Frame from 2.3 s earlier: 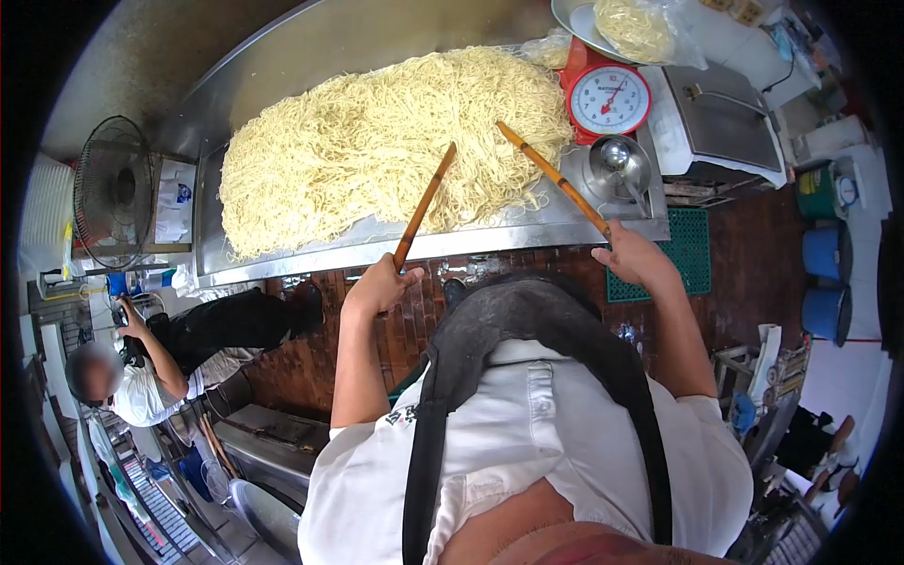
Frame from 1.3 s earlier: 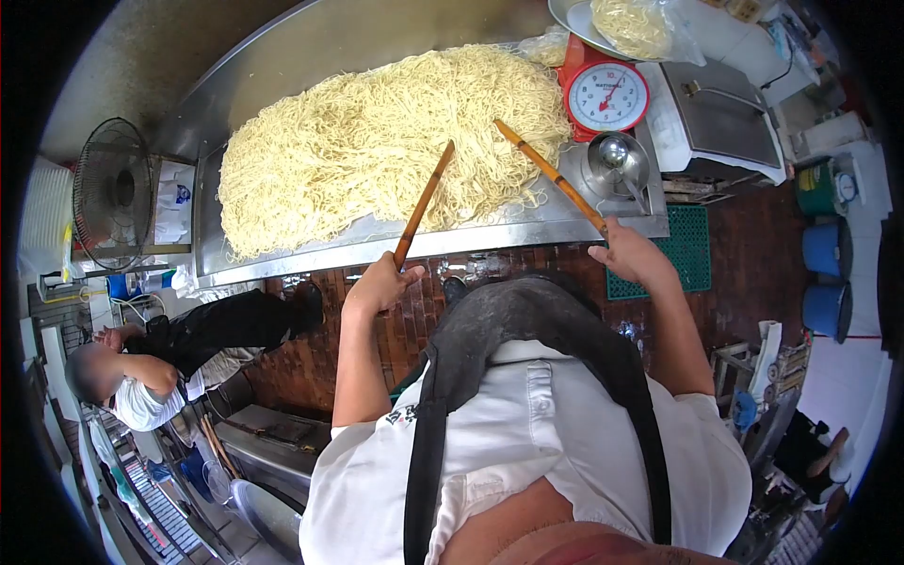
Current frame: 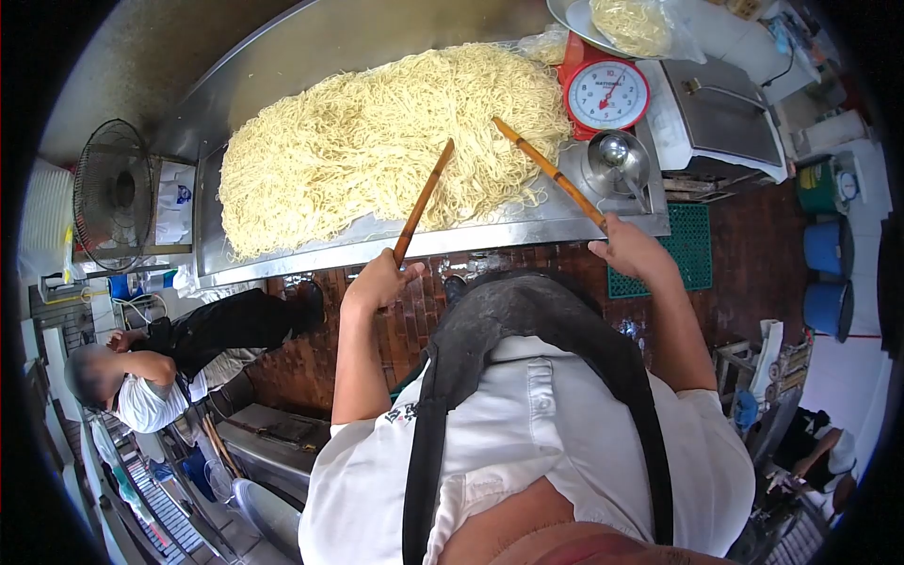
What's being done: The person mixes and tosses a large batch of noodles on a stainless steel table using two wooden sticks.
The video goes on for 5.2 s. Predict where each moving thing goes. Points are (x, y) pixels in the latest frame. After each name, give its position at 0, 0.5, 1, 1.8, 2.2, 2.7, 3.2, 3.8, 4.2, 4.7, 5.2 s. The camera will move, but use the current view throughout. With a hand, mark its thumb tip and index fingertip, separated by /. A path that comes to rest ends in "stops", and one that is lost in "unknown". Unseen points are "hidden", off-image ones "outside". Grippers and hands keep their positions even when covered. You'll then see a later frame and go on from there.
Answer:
right hand: (593, 246)/(611, 221) (591, 242)/(609, 218) (590, 242)/(607, 219) (584, 243)/(603, 219) (585, 240)/(602, 216) (583, 239)/(601, 219) (583, 238)/(602, 214) (580, 235)/(597, 214) (578, 237)/(597, 218) stops

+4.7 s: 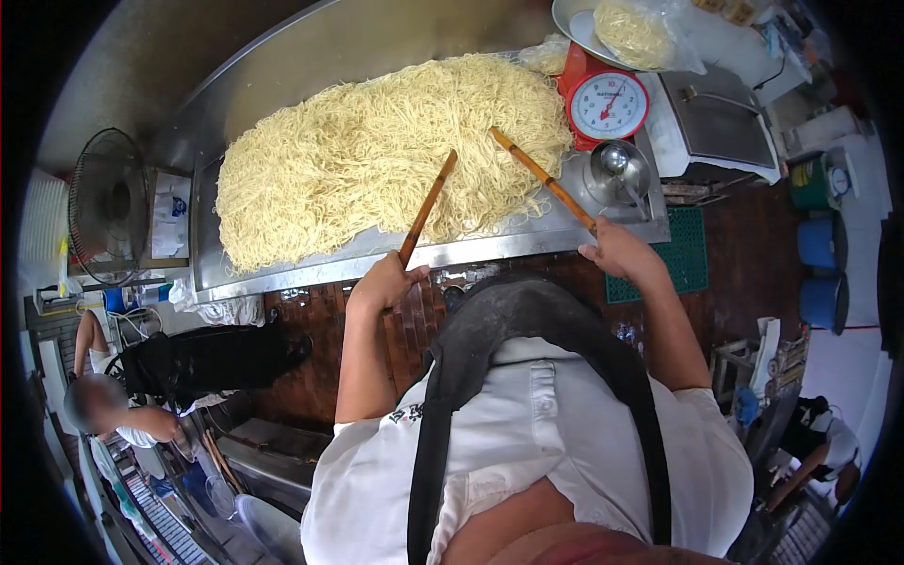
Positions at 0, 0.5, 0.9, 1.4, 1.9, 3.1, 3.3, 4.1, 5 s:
dark brown wooden stick: (427, 210) (426, 211) (427, 210) (427, 212) (427, 213) (348, 209) (400, 171) (363, 225) (376, 201)
light brown bamboo stick: (547, 178) (546, 180) (545, 180) (547, 182) (546, 183) (593, 135) (504, 116) (575, 149) (568, 129)
left hand: (431, 268)/(401, 273) (430, 268)/(400, 272) (431, 268)/(400, 272) (430, 269)/(401, 273) (432, 271)/(401, 271) (325, 305)/(317, 294) (402, 217)/(388, 216) (350, 298)/(344, 294) (374, 259)/(366, 254)
right hand: (584, 250)/(600, 230) (583, 252)/(600, 232) (582, 254)/(598, 235) (582, 252)/(600, 232) (582, 254)/(599, 236) (676, 211)/(674, 185) (533, 141)/(531, 135) (638, 218)/(635, 202) (616, 197)/(617, 174)

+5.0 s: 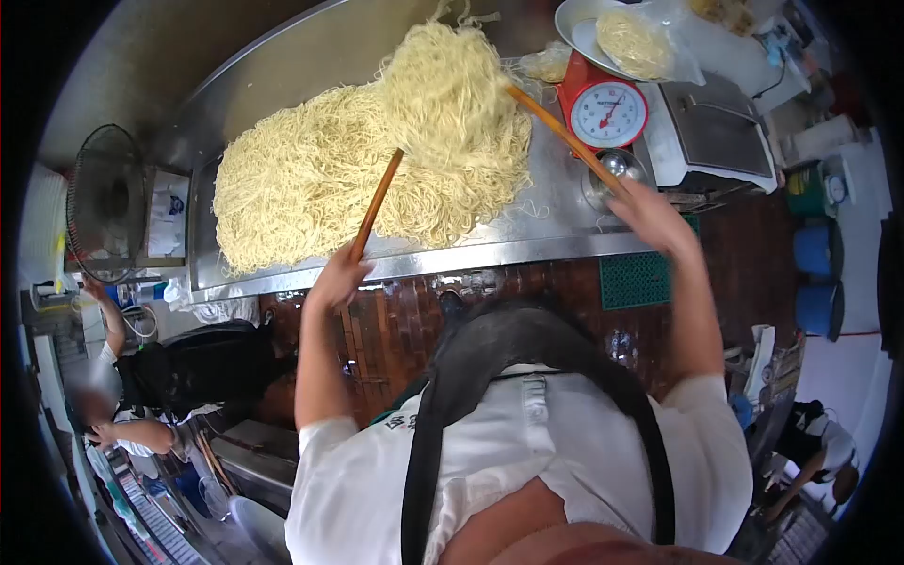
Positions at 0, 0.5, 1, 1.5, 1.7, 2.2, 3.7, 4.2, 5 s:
dark brown wooden stick: (376, 206) (406, 232) (395, 246) (438, 233) (438, 233) (438, 231) (439, 229) (439, 229) (365, 238)
light brown bamboo stick: (569, 138) (557, 206) (586, 185) (535, 177) (532, 176) (529, 178) (529, 178) (530, 178) (550, 184)
large pile of yellow noodles: (384, 158) (370, 163) stops
left hand: (373, 265)/(365, 259) (395, 308)/(385, 296) (368, 331)/(359, 314) (422, 307)/(405, 297) (426, 305)/(406, 296) (430, 298)/(407, 291) (431, 298)/(408, 294) (430, 298)/(405, 295) (346, 327)/(334, 314)
right hand: (615, 207)/(617, 185) (585, 269)/(595, 258) (640, 269)/(645, 253) (567, 232)/(577, 223) (562, 233)/(571, 221) (560, 243)/(573, 224) (558, 244)/(572, 228) (559, 242)/(573, 225) (588, 250)/(592, 239)

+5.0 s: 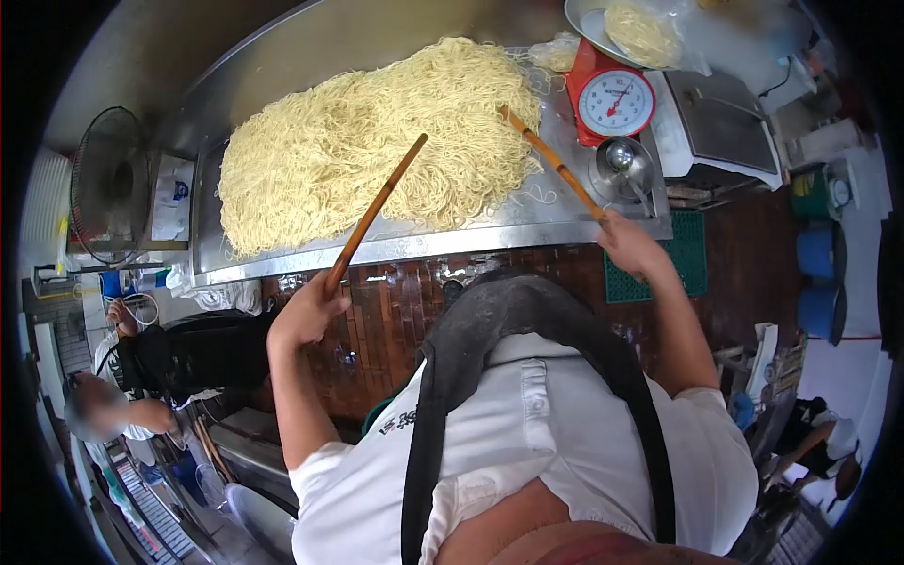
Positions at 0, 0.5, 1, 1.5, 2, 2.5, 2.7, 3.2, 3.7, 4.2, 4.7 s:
dark brown wooden stick: (371, 213) (445, 182) (374, 218) (435, 215) (356, 251) (402, 263) (371, 273) (379, 227) (333, 234) (446, 220) (273, 224)
light brown bamboo stick: (558, 165) (520, 166) (579, 177) (598, 182) (489, 193) (454, 167) (502, 189) (469, 187) (501, 169) (588, 164) (512, 127)
large pile of yellow noodles: (381, 145) (378, 145) (376, 143) (381, 145) (380, 149) (374, 152) (371, 153) (376, 144) (369, 142) (386, 149) (351, 162)
left hand: (350, 303)/(337, 290) (452, 229)/(438, 225) (352, 289)/(346, 271) (416, 269)/(408, 253) (336, 325)/(331, 306) (415, 306)/(406, 297) (376, 324)/(368, 317) (402, 272)/(394, 271) (351, 280)/(336, 274) (437, 261)/(426, 246) (262, 299)/(256, 284)
right hand: (595, 231)/(600, 221) (525, 198)/(530, 189) (623, 240)/(622, 222) (644, 248)/(643, 228) (548, 249)/(551, 235) (492, 222)/(497, 208) (561, 248)/(565, 227) (507, 240)/(512, 228) (547, 229)/(553, 212) (612, 225)/(614, 211) (611, 238)/(609, 203)

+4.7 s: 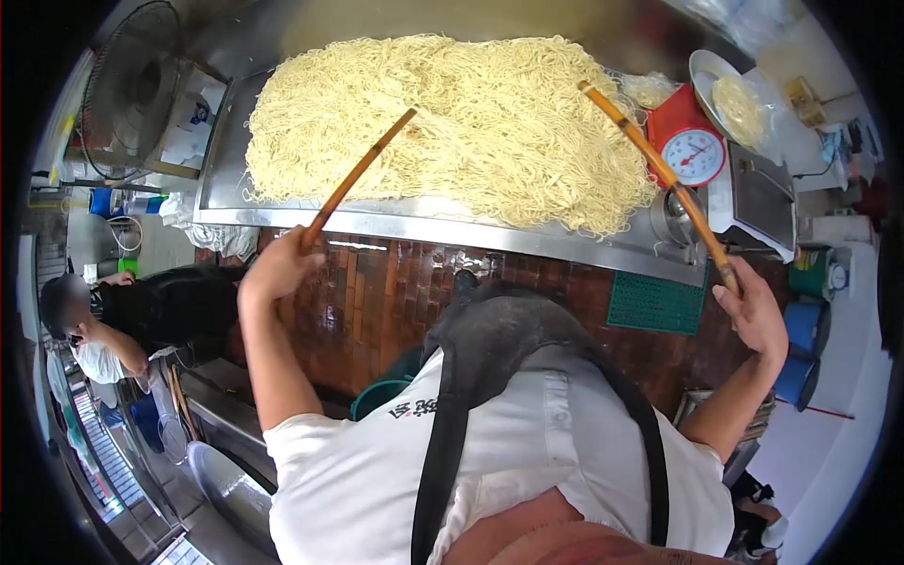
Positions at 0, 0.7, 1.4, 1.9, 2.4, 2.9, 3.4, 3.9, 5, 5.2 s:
dark brown wooden stick: (353, 175) (362, 196) (296, 157) (288, 147) (293, 149) (291, 149) (292, 151) (292, 152) (335, 130) (313, 133)
light brown bamboo stick: (665, 174) (569, 121) (398, 113) (390, 118) (387, 120) (386, 120) (382, 121) (382, 122) (395, 130) (411, 114)
large pile of yellow noodles: (445, 130) (445, 130) (350, 114) (322, 114) (322, 114) (322, 114) (322, 114) (322, 114) (343, 109) (331, 98)
left hand: (320, 263)/(312, 241) (324, 273)/(319, 251) (271, 207)/(268, 198) (270, 193)/(266, 188) (274, 193)/(269, 190) (274, 193)/(269, 190) (276, 195)/(270, 193) (276, 197)/(270, 194) (339, 158)/(333, 161) (312, 161)/(309, 161)
right hand: (721, 297)/(722, 268) (657, 212)/(654, 180) (420, 160)/(437, 151) (401, 171)/(421, 162) (396, 173)/(415, 167) (393, 174)/(415, 167) (382, 179)/(410, 171) (383, 178)/(411, 172) (393, 160)/(403, 153) (416, 161)/(428, 152)

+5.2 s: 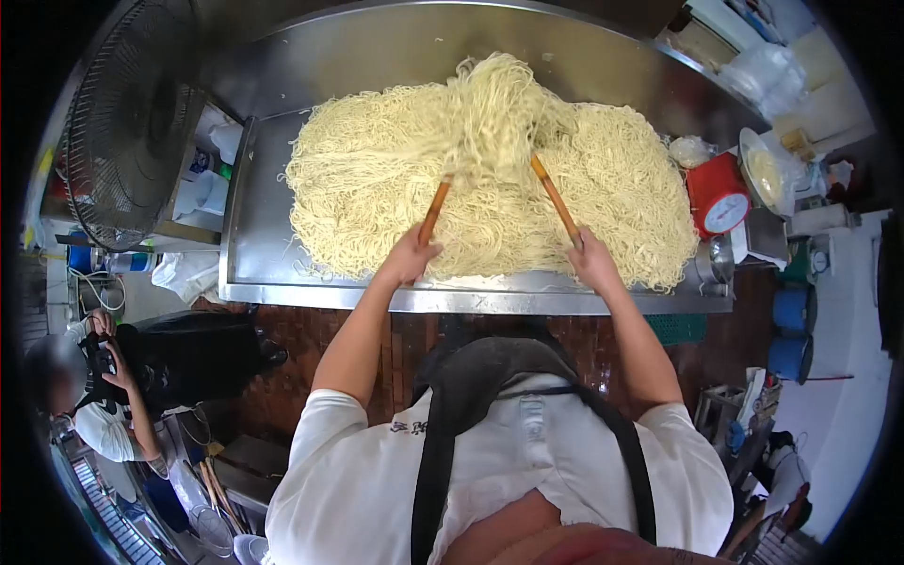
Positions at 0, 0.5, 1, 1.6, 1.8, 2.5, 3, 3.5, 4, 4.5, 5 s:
dark brown wooden stick: (435, 208) (389, 227) (431, 223) (369, 254) (426, 210) (383, 226) (459, 211) (415, 233) (480, 221) (437, 224) (425, 284)
light brown bamboo stick: (557, 199) (607, 225) (546, 222) (669, 226) (563, 181) (599, 198) (584, 198) (666, 249) (534, 183) (605, 165) (541, 231)
large pile of yellow noodles: (490, 177) (491, 178) (501, 183) (527, 175) (511, 184) (521, 171) (529, 178) (563, 187) (527, 192) (546, 190) (520, 196)
left hand: (441, 243)/(430, 241) (355, 307)/(348, 293) (439, 263)/(425, 250) (343, 336)/(336, 321) (422, 265)/(410, 248) (373, 290)/(363, 274) (459, 247)/(452, 224) (390, 299)/(382, 281) (482, 267)/(467, 255) (434, 282)/(424, 263) (415, 343)/(405, 316)
right hand: (570, 250)/(575, 240) (652, 297)/(654, 279) (557, 261)/(561, 251) (721, 307)/(715, 282) (595, 226)/(591, 214) (639, 257)/(642, 238) (591, 235)/(592, 228) (701, 306)/(700, 288) (554, 236)/(557, 232) (646, 249)/(645, 233) (557, 272)/(559, 262)

